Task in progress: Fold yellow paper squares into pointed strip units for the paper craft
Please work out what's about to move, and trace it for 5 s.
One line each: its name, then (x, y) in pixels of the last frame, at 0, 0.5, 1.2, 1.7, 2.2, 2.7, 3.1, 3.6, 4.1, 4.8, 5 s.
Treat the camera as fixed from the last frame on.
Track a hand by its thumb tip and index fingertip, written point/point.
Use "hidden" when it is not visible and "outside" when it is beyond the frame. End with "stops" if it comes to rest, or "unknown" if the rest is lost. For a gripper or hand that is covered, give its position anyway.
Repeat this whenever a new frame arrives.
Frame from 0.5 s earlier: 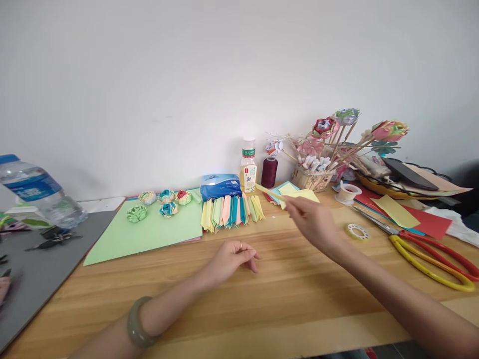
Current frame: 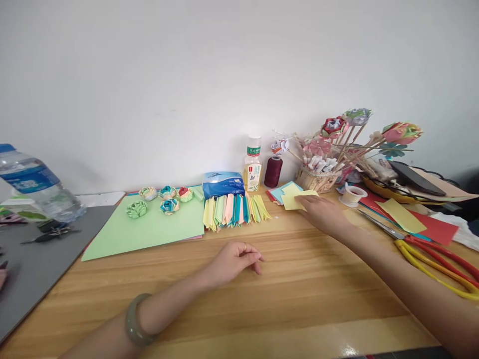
yellow paper sheet: (298, 200) (293, 216) (271, 263) (275, 264) (276, 262) (276, 270) (275, 269) (275, 270) (275, 270) (280, 269) (275, 271)
left hand: (263, 254)/(260, 268) (260, 252)/(263, 242) (256, 268)/(260, 274) (257, 270)/(263, 275) (255, 264)/(259, 271) (255, 274)/(257, 275) (251, 272)/(256, 277) (251, 273)/(256, 280) (251, 273)/(256, 282) (262, 286)/(280, 278) (263, 296)/(274, 282)
right hand: (304, 209)/(296, 202) (289, 225)/(282, 221) (292, 268)/(288, 275) (291, 265)/(297, 274) (292, 259)/(289, 252) (294, 261)/(289, 253) (292, 260)/(291, 258) (292, 262)/(291, 263) (293, 262)/(291, 263) (284, 311)/(273, 270) (293, 307)/(277, 272)

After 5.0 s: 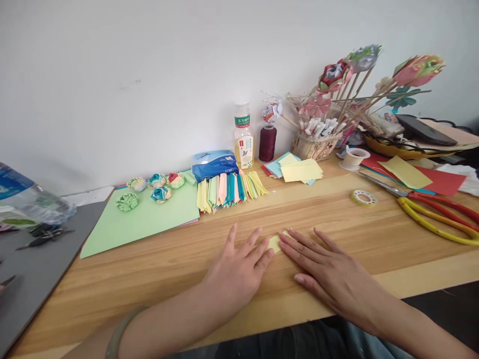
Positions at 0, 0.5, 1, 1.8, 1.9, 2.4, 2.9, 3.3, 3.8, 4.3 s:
yellow paper sheet: (274, 244) (273, 244) (271, 245) (272, 240) (272, 240) (270, 241) (274, 242) (289, 244) (287, 241) (285, 238)
left hand: (264, 269)/(275, 254) (254, 277)/(258, 263) (250, 277)/(257, 262) (258, 249)/(263, 241) (258, 249)/(265, 244) (261, 253)/(268, 246) (261, 250)/(269, 251) (266, 261)/(264, 261) (265, 260)/(268, 257) (265, 257)/(261, 259)
right hand: (295, 275)/(277, 245) (307, 265)/(294, 231) (307, 274)/(285, 243) (291, 240)/(283, 235) (293, 242)/(285, 239) (286, 256)/(281, 255) (288, 259)/(281, 266) (287, 257)/(287, 264) (287, 256)/(285, 262) (281, 254)/(286, 263)

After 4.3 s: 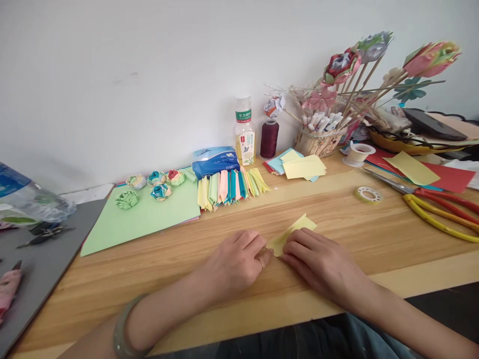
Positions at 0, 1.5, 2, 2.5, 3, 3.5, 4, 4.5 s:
yellow paper sheet: (288, 235) (285, 232) (289, 235) (282, 244) (294, 259) stops
left hand: (268, 255)/(263, 257) (273, 257)/(274, 254) (268, 255)/(271, 252) (267, 259)/(271, 252) (258, 248)/(271, 253) (263, 250)/(271, 247) (257, 248)/(270, 248) (255, 247)/(269, 248)
right hand: (284, 252)/(290, 261) (286, 242)/(286, 250) (302, 262)/(288, 257) (285, 259)/(283, 257) (280, 231)/(278, 234) (283, 240)/(276, 241) (284, 242)/(277, 244) (284, 243)/(279, 245)

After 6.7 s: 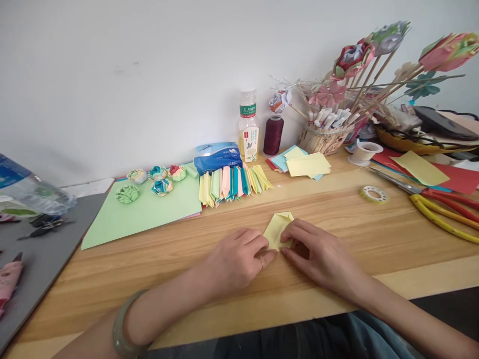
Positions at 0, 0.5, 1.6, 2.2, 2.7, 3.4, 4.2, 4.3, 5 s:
yellow paper sheet: (278, 232) (286, 237) (289, 250) (288, 253) (289, 252) (286, 245) (280, 234) stops
left hand: (273, 256)/(265, 258) (271, 253)/(263, 252) (257, 241)/(268, 238) (258, 242)/(270, 238) (254, 241)/(269, 240) (262, 244)/(265, 244) (266, 242)/(264, 247) (265, 242)/(264, 247) (267, 236)/(265, 242)
right hand: (288, 246)/(285, 247) (305, 269)/(284, 261) (280, 228)/(275, 233) (281, 236)/(277, 237) (284, 232)/(273, 236) (318, 248)/(309, 246) (304, 241)/(297, 242) (305, 241)/(297, 243) (296, 232)/(298, 240)

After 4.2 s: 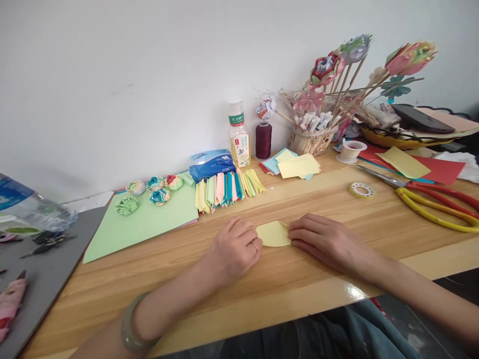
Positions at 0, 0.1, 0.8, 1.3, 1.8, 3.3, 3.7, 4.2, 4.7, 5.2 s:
yellow paper sheet: (273, 234) (273, 234) (272, 232) (272, 231) (272, 231) (270, 233) (271, 232) (272, 250) (274, 239) (276, 236)
left hand: (259, 242)/(258, 248) (258, 243)/(258, 248) (261, 237)/(260, 243) (258, 238)/(256, 245) (256, 239)/(255, 247) (254, 250)/(262, 247) (250, 243)/(257, 245) (260, 246)/(264, 229) (267, 258)/(266, 251) (258, 240)/(263, 236)
right hand: (295, 239)/(290, 241) (295, 239)/(289, 242) (288, 231)/(291, 239) (287, 229)/(293, 237) (287, 227)/(292, 237) (302, 248)/(283, 241) (309, 247)/(290, 238) (290, 261)/(261, 251) (290, 240)/(292, 246) (287, 243)/(277, 232)

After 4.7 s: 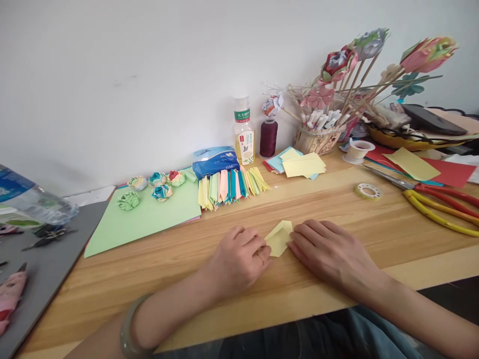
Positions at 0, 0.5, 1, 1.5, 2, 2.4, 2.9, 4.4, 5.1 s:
yellow paper sheet: (278, 238) (281, 236) (279, 237) (280, 234) (279, 234) (279, 232) (278, 233) (283, 226) (282, 227)
left hand: (272, 258)/(270, 251) (263, 239)/(267, 235) (268, 243)/(265, 247) (268, 239)/(269, 244) (267, 246)/(266, 245) (267, 240)/(267, 244) (262, 238)/(265, 244) (283, 266)/(284, 239) (289, 275)/(284, 238)
right hand: (295, 240)/(297, 246) (293, 243)/(281, 232) (297, 238)/(289, 237) (295, 234)/(296, 241) (297, 234)/(297, 240) (294, 230)/(299, 240) (293, 229)/(301, 237) (300, 250)/(280, 234) (301, 270)/(286, 227)

